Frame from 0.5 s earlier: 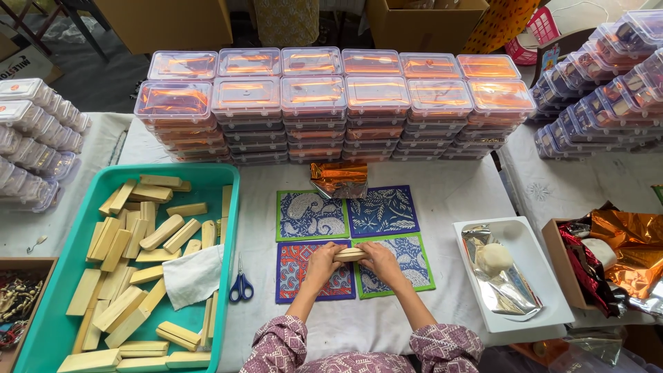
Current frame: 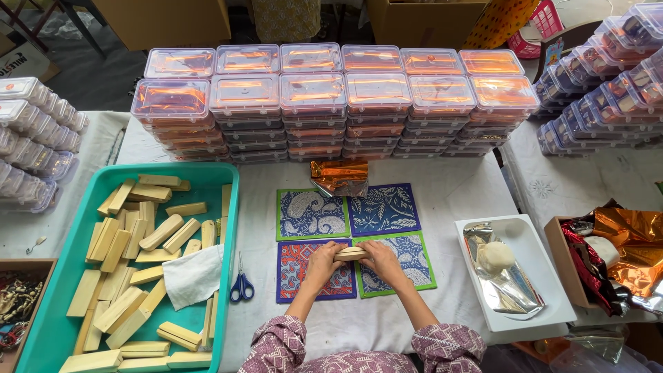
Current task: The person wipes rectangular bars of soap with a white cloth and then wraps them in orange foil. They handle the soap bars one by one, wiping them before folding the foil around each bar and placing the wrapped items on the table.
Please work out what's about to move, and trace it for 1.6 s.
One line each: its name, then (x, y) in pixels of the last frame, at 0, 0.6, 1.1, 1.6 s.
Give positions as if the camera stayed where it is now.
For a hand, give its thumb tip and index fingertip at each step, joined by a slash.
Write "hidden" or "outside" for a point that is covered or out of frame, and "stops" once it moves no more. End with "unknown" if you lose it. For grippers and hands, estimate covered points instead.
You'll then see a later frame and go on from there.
orange and silver foil sheet: (499, 278) (501, 273) (493, 267) (489, 261)
left hand: (343, 264)/(346, 245) (342, 270)/(323, 249) stops
right hand: (360, 262)/(357, 243) (469, 255)/(479, 246) (476, 258)/(486, 250) (501, 255)/(499, 261)

